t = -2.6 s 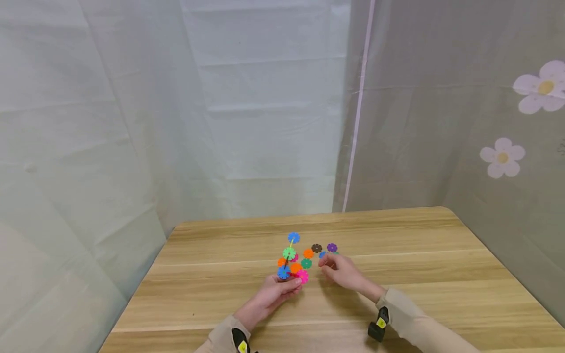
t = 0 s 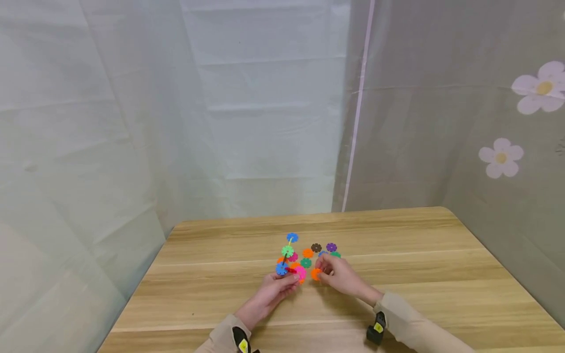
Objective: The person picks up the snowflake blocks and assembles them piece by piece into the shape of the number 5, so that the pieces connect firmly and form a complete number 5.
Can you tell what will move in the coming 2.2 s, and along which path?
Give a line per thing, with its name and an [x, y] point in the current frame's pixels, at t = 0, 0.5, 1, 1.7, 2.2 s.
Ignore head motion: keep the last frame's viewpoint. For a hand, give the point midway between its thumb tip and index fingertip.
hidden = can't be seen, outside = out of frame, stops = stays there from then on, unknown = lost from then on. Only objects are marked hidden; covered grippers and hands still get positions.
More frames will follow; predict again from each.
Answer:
orange snowflake block: [316, 275] [312, 273] [308, 273] [306, 270] [304, 268]

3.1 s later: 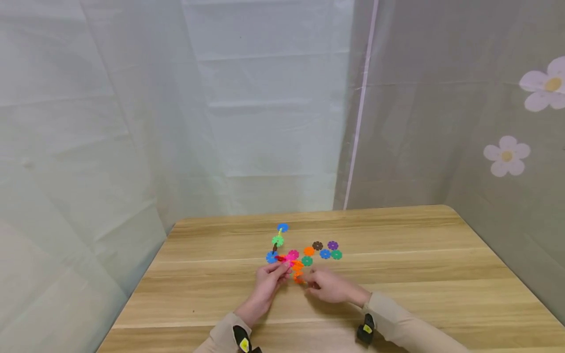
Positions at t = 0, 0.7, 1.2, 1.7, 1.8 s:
orange snowflake block: [299, 277] [310, 289] [311, 283] [310, 275] hidden
right hand: [292, 287] [298, 293] [300, 281] [300, 273] unknown

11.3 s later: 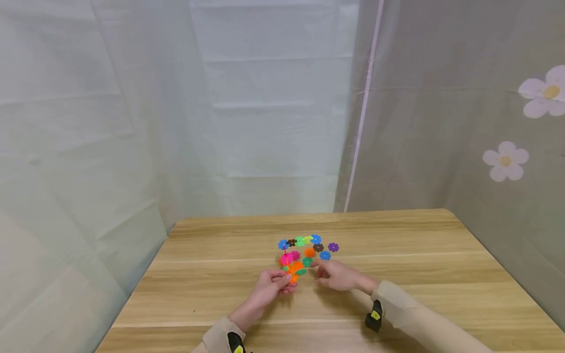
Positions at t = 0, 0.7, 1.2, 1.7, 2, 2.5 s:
green snowflake block: [307, 262] [310, 271] [316, 290] [318, 291] [315, 285] hidden
right hand: [303, 276] [304, 281] [310, 291] [308, 293] [305, 285] unknown

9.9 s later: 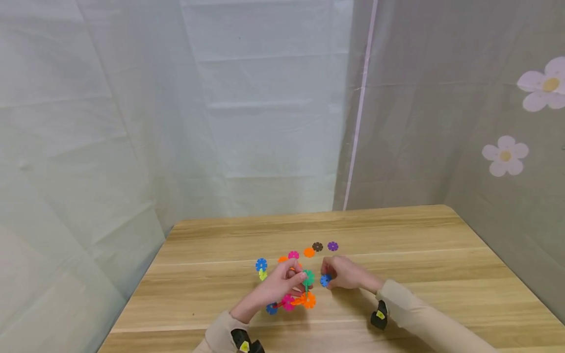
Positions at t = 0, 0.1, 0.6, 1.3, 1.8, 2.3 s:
blue snowflake block: [326, 280] [325, 281] [323, 268] [319, 267] [315, 268] hidden
right hand: [316, 283] [316, 282] [312, 269] [309, 266] [307, 270] unknown

